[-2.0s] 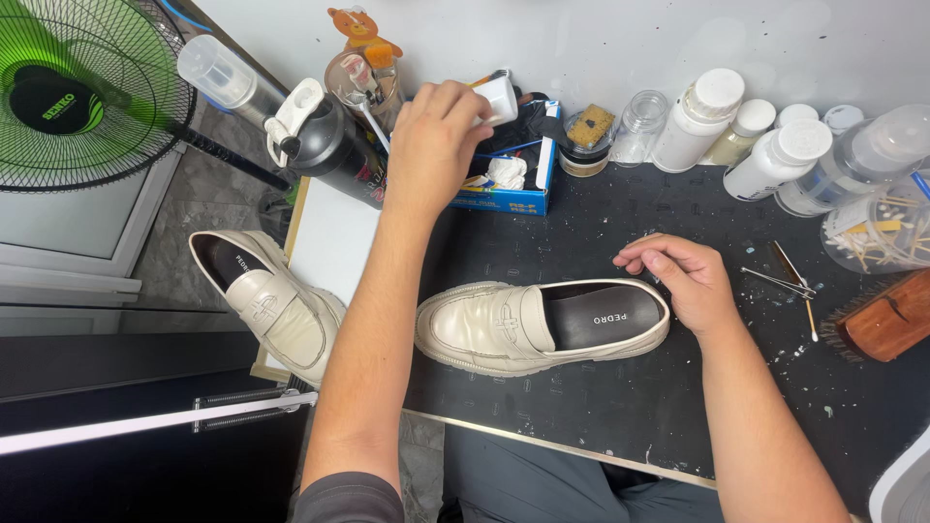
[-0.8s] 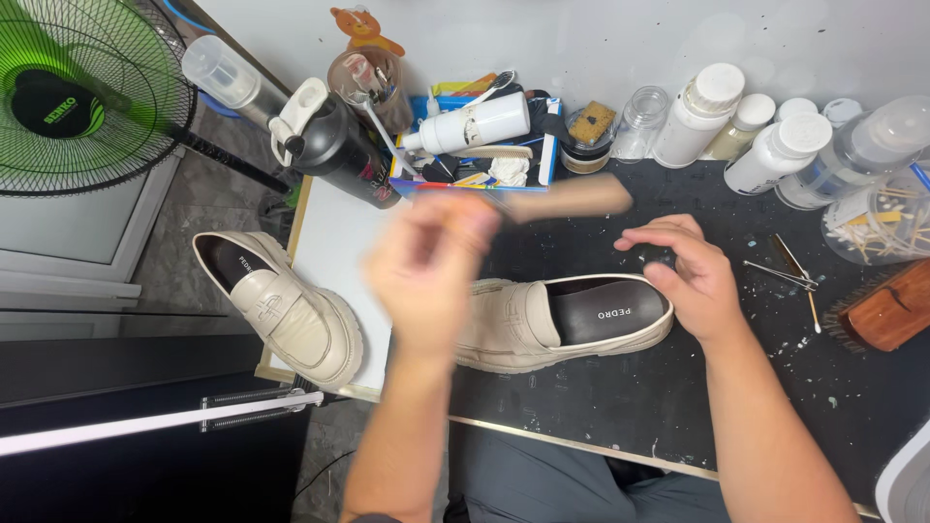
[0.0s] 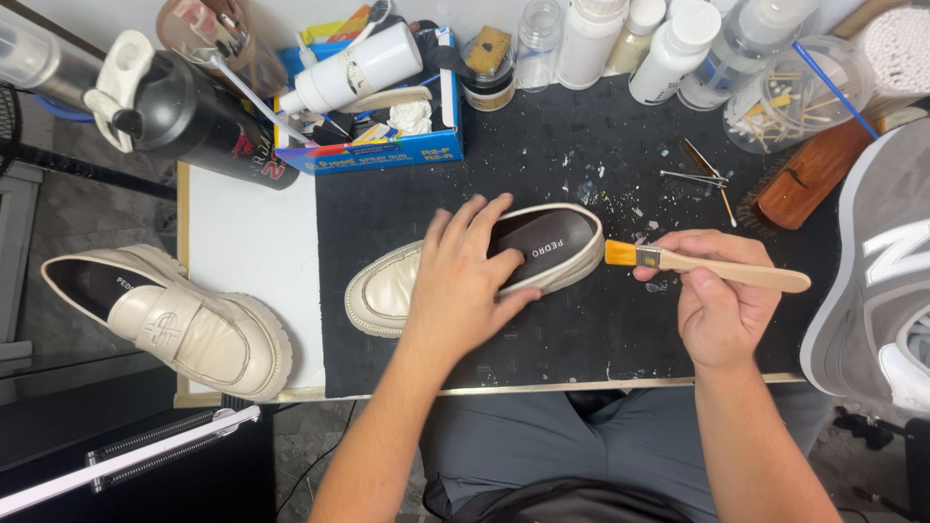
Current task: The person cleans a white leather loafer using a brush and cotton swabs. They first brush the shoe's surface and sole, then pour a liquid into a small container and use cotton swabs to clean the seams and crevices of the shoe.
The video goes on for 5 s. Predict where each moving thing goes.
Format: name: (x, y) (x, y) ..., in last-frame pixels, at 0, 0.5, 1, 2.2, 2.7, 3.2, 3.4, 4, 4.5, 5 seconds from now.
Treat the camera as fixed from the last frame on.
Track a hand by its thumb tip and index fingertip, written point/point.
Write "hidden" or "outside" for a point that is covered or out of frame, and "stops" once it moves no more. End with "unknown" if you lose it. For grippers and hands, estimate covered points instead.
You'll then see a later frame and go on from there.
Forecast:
cream leather loafer: (477, 270) (496, 247) (495, 244) (501, 239) (497, 237) (496, 237) (490, 237) (515, 222) (507, 221) (496, 229)
small wooden brush with orange bristles: (705, 267) (652, 234) (638, 210) (604, 251) (640, 204) (570, 268) (634, 207) (594, 264) (598, 269) (561, 325)
left hand: (537, 295)/(520, 261) (554, 233)/(533, 228) (551, 235)/(528, 231) (541, 222)/(509, 222) (536, 221)/(503, 220) (537, 221)/(502, 222) (535, 219)/(502, 220) (536, 194)/(508, 200) (549, 211)/(492, 157) (514, 281)/(451, 215)
right hand: (700, 270)/(692, 245) (627, 231)/(636, 220) (617, 203)/(623, 198) (571, 259)/(573, 265) (612, 199)/(616, 203) (547, 273)/(555, 276) (611, 198)/(613, 191) (570, 265)/(567, 262) (582, 266)/(581, 256) (540, 325)/(543, 316)

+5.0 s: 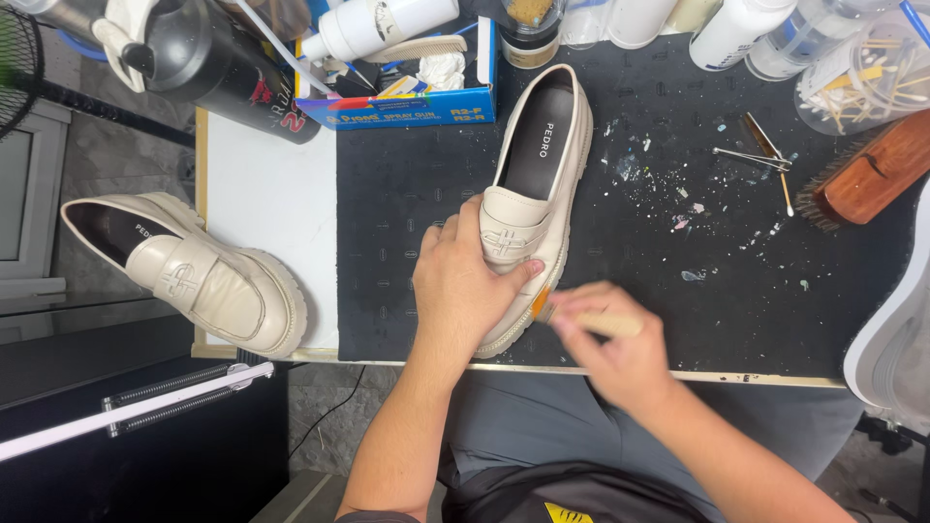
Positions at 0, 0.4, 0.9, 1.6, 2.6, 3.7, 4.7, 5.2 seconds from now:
cream leather loafer: (523, 211) (523, 208) (523, 211) (522, 211) (521, 209) (520, 215) (550, 240) (625, 277)
small wooden brush with orange bristles: (586, 318) (576, 316) (618, 239) (606, 231) (571, 273) (579, 338) (689, 276) (781, 280)
left hand: (538, 269)/(475, 193) (539, 269)/(480, 193) (539, 271)/(480, 195) (541, 272)/(483, 198) (540, 270)/(482, 196) (549, 271)/(477, 206) (595, 286)/(494, 211) (606, 310)/(594, 262)
right hand: (563, 317)/(567, 307) (564, 312)/(564, 317) (595, 253)/(601, 241) (594, 240)/(617, 204) (572, 276)/(599, 237) (557, 341)/(579, 329) (671, 270)/(703, 262) (765, 275)/(773, 265)

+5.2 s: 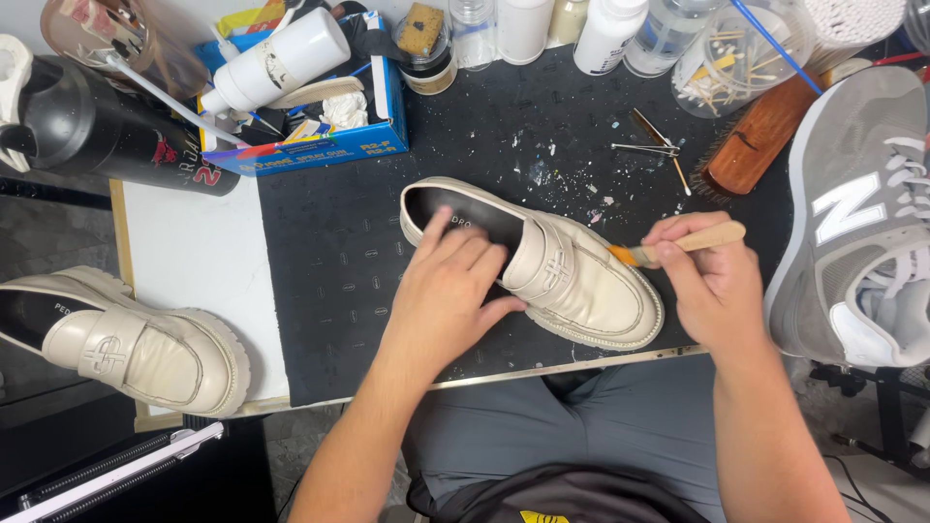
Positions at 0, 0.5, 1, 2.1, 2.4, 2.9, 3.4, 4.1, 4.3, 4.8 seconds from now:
cream leather loafer: (530, 264) (480, 234) (469, 232) (498, 257) (495, 256) (508, 234) (510, 221) (510, 221) (510, 219) (508, 213)
small wooden brush with orange bristles: (676, 245) (728, 221) (621, 238) (669, 217) (653, 230) (677, 201) (664, 206) (635, 244) (555, 300) (601, 272)
left hand: (520, 298)/(498, 255) (493, 262)/(458, 272) (476, 254)/(448, 250) (524, 287)/(502, 282) (520, 304)/(502, 294) (511, 274)/(502, 249) (516, 272)/(491, 252) (521, 265)/(499, 248) (515, 258)/(497, 246) (498, 246)/(476, 239)
right hand: (662, 243)/(667, 233) (705, 218)/(725, 208) (599, 237)/(620, 226) (653, 217)/(667, 210) (630, 225)/(643, 224) (663, 180)/(645, 179) (658, 195)/(649, 184) (623, 226)/(615, 214) (540, 287)/(534, 282) (574, 255)/(584, 242)

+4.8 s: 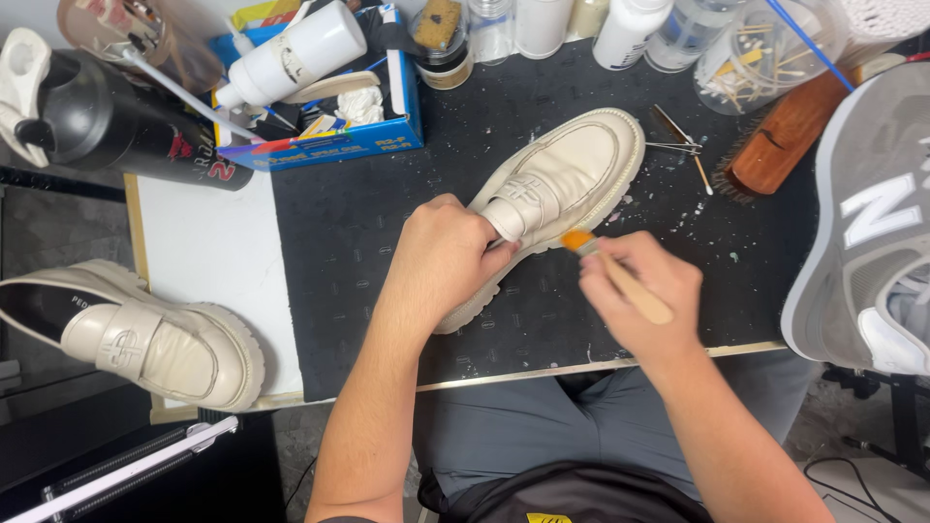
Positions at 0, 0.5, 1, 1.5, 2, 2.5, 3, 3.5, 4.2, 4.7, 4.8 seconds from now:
cream leather loafer: (523, 215) (526, 213) (533, 211) (536, 208) (542, 204) (503, 212) (496, 181) (514, 184) stops
small wooden brush with orange bristles: (618, 276) (539, 304) (539, 276) (538, 304) (479, 325) (628, 267) (608, 245) (578, 236) (562, 270) (592, 289) (568, 334)
left hand: (512, 248)/(490, 241) (509, 244)/(487, 231) (506, 243)/(486, 230) (508, 240)/(487, 225) (508, 238)/(488, 225) (481, 226)/(468, 221) (476, 204)/(465, 209) (513, 206)/(499, 211) stops
right hand: (590, 258)/(600, 245) (512, 297)/(513, 280) (507, 277)/(501, 274) (517, 306)/(497, 300) (480, 329)/(456, 304) (612, 271)/(615, 236) (600, 260)/(626, 191) (572, 248)/(564, 236) (556, 285)/(549, 284) (587, 296)/(577, 289) (560, 342)/(555, 332)

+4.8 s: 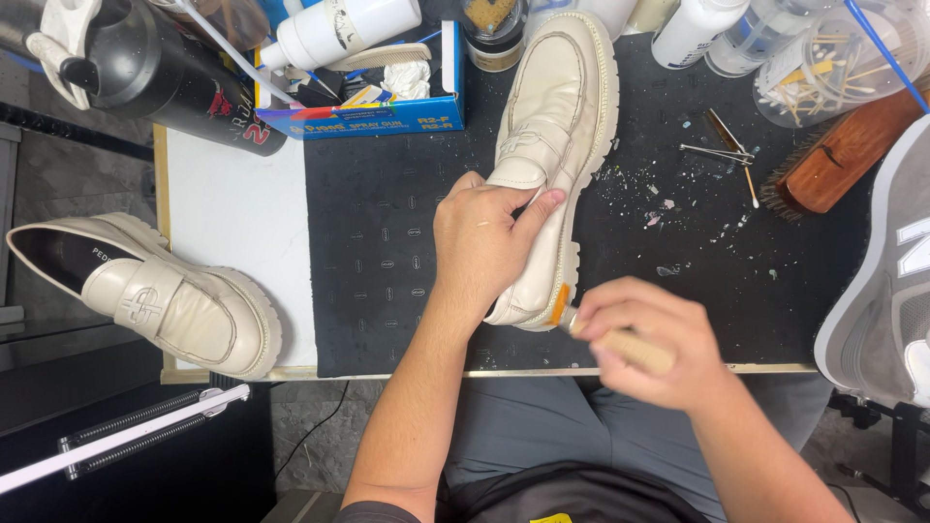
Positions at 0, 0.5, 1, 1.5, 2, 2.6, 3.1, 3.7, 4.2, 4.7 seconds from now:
cream leather loafer: (549, 169) (547, 169) (525, 199) (462, 269) (491, 253) (479, 250) stops
small wooden brush with orange bristles: (612, 336) (586, 360) (678, 245) (718, 142) (537, 230) (292, 64) (385, 67) stops
left hand: (563, 194)/(543, 199) (558, 193)/(539, 196) (553, 228)/(535, 222) (467, 322)/(466, 298) (537, 256)/(514, 236) (304, 64)/(303, 50) (501, 211)/(506, 205) (487, 204)/(494, 204) (490, 196)/(498, 199) (489, 194)/(497, 197)
right hand: (598, 342)/(596, 332) (583, 374)/(577, 364) (674, 258)/(679, 245) (746, 161)/(752, 155) (590, 263)/(586, 233) outside (924, 43)/outside (904, 38)/outside outside (923, 29)/(920, 16)

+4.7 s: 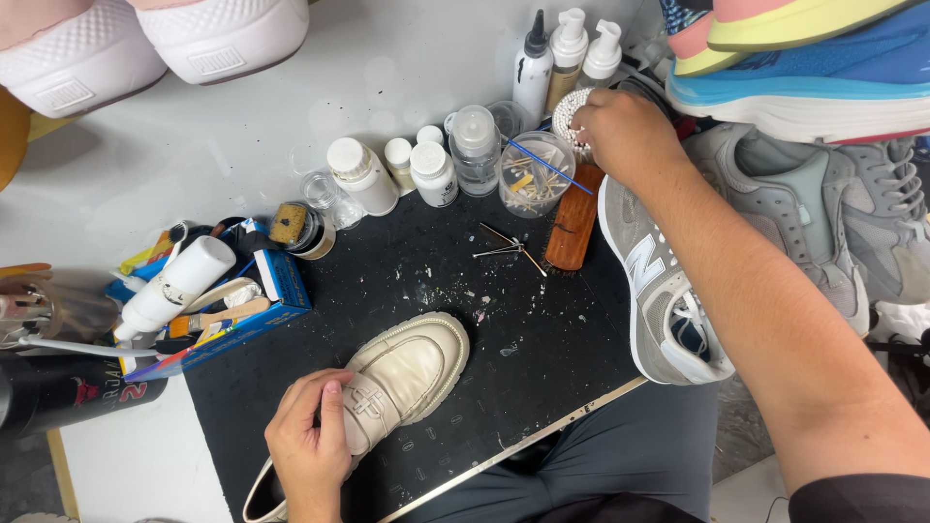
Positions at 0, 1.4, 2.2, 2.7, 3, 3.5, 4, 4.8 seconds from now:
bunch of cotton swabs: hidden (580, 220) (534, 284) (529, 276) stops
clear plastic bottle with domed cap: (475, 150) (475, 150) (475, 150) (487, 138) (483, 153) (480, 173) (388, 256) (308, 300)
left hand: (333, 379)/(345, 374) (446, 402)/(419, 363) (507, 300)/(501, 246) (505, 154)/(479, 91) (494, 168)/(480, 111) (483, 188)/(481, 123) (376, 273)/(384, 217) (302, 319)/(289, 258)
right hand: (585, 139)/(579, 132) (616, 221)/(614, 209) (553, 307)/(547, 290) (552, 307)/(548, 292) (551, 307)/(548, 293) (553, 305)/(552, 291) (537, 266)/(538, 257) (526, 107)/(534, 103)

